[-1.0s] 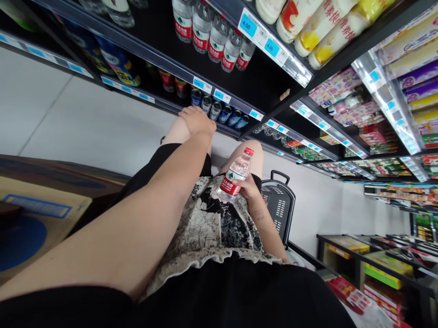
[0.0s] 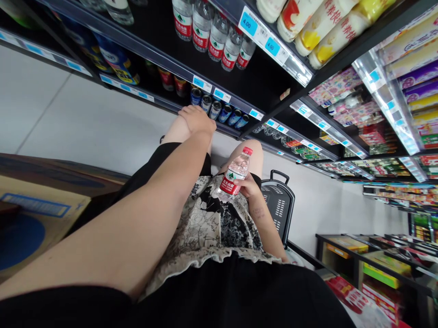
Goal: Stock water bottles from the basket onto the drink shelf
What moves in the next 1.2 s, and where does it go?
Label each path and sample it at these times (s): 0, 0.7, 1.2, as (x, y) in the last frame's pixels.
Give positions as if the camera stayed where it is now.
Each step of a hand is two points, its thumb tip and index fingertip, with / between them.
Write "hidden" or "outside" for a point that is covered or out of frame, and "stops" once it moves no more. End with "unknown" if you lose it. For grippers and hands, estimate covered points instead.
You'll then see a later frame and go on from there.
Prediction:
small red-label water bottle: (235, 173) (240, 176) (231, 164)
left hand: (211, 118)/(196, 107) (199, 118)/(185, 112) (169, 108)/(157, 108)
right hand: (233, 182)/(232, 169) (254, 175)/(236, 167) (226, 168)/(232, 155)

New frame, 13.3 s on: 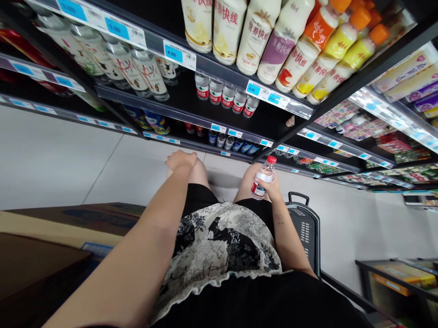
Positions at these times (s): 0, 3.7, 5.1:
small red-label water bottle: (264, 177) (277, 172) (263, 179)
right hand: (255, 180)/(264, 170) (293, 163)/(274, 159) (263, 164)/(253, 173)

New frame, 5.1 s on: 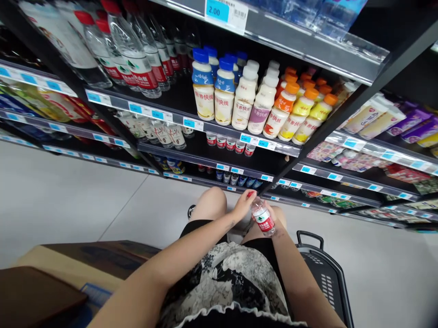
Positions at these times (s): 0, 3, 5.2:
small red-label water bottle: (261, 215) (206, 144) (209, 143)
left hand: (256, 193)/(256, 193) (205, 137)/(202, 133) (224, 201)/(206, 190)
right hand: (262, 199)/(253, 209) (241, 197)/(229, 198) (298, 262)/(299, 265)

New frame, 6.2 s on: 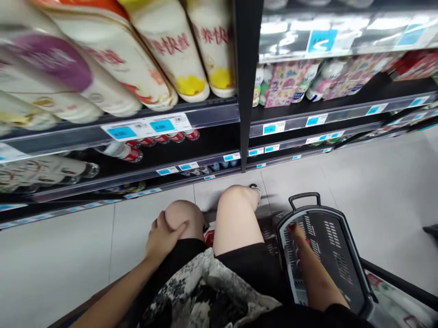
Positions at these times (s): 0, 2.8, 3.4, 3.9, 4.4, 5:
small red-label water bottle: (298, 239) (213, 233) (214, 235) (215, 235) (207, 238) (206, 246)
left hand: (186, 220)/(162, 211) (205, 237)/(218, 234) (207, 244)/(219, 234) (208, 240)/(218, 233) (197, 237)/(216, 238) unknown
right hand: (289, 228)/(292, 227) (223, 223)/(212, 230) (222, 224)/(200, 230) (221, 224)/(203, 231) (215, 232)/(212, 237) (208, 251)/(215, 245)

